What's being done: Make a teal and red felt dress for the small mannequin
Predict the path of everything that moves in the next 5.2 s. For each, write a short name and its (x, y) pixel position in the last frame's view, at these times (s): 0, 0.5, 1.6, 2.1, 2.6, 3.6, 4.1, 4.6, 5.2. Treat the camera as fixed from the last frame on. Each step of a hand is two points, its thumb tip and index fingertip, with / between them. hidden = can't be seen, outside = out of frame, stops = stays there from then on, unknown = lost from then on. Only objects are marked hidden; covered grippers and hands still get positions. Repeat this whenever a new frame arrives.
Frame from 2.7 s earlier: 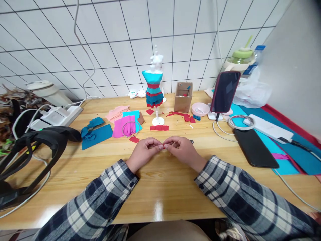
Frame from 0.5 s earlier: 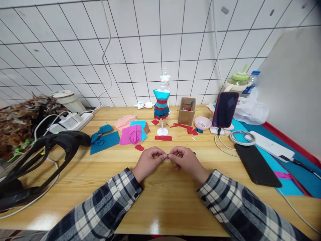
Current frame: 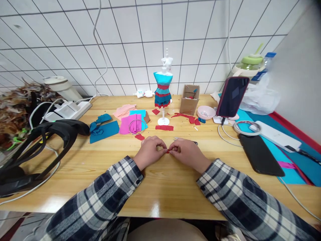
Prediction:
small folded red felt piece: (168, 151) (168, 151) (169, 149) (168, 147) (169, 147) (172, 148) (174, 148) (174, 146) (174, 145)
left hand: (167, 149)/(166, 149) (166, 150)/(165, 150) (169, 148)/(167, 148) (168, 146)/(166, 147) (168, 146)/(167, 147) (167, 147)/(168, 149) (171, 150)/(171, 151) (174, 147)/(172, 147) (174, 147)/(172, 147)
right hand: (172, 151)/(170, 151) (171, 151)/(169, 152) (170, 149)/(169, 150) (171, 147)/(171, 149) (170, 147)/(170, 142) (175, 148)/(175, 148) (177, 147)/(175, 148) (179, 146)/(177, 144) (178, 147)/(177, 147)

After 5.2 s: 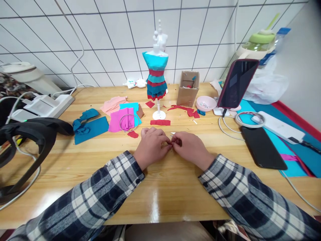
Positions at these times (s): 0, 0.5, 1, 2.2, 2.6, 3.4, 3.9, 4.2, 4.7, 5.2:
left hand: (171, 145)/(169, 145) (171, 144)/(170, 145) (171, 144)/(169, 145) (169, 145)/(170, 146) (169, 138)/(167, 139) (170, 144)/(171, 144) (170, 144)/(170, 145) (171, 144)/(170, 144) (167, 140)/(168, 141) (170, 138)/(171, 135)
right hand: (176, 144)/(175, 145) (177, 143)/(175, 144) (176, 144)/(173, 145) (177, 141)/(175, 143) (176, 140)/(176, 141) (176, 143)/(176, 144) (177, 142)/(175, 143) (174, 143)/(174, 144) (174, 143)/(174, 145) (172, 137)/(173, 140)

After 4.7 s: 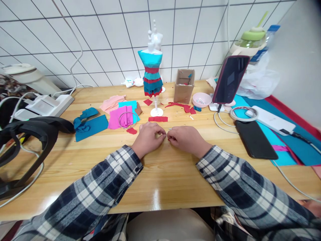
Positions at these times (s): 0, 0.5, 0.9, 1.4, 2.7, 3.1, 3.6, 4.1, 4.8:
small folded red felt piece: (169, 139) (169, 132) stops
left hand: (164, 135)/(165, 136) (166, 132)/(167, 130) (167, 133)/(165, 134) (165, 131)/(165, 129) (165, 131)/(164, 134) (167, 130)/(166, 131) (166, 134)/(164, 135) (165, 131)/(164, 131) (165, 131)/(163, 133)
right hand: (171, 138)/(171, 140) (168, 131)/(169, 134) (168, 132)/(167, 135) (168, 134)/(168, 135) (167, 134)/(167, 135) (168, 134)/(168, 135) (170, 136)/(168, 136) (169, 133)/(170, 135) (168, 134)/(168, 135)

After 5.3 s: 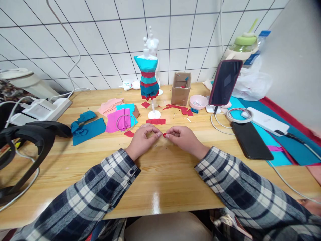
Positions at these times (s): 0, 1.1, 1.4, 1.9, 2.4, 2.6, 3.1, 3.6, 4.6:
right hand: (166, 136)/(166, 137) (164, 134)/(167, 137) (165, 132)/(167, 134) (166, 135)/(166, 135) (166, 134)/(167, 135) (166, 134)/(167, 135) (166, 131)/(167, 133) (166, 132)/(164, 126) (166, 134)/(166, 130)

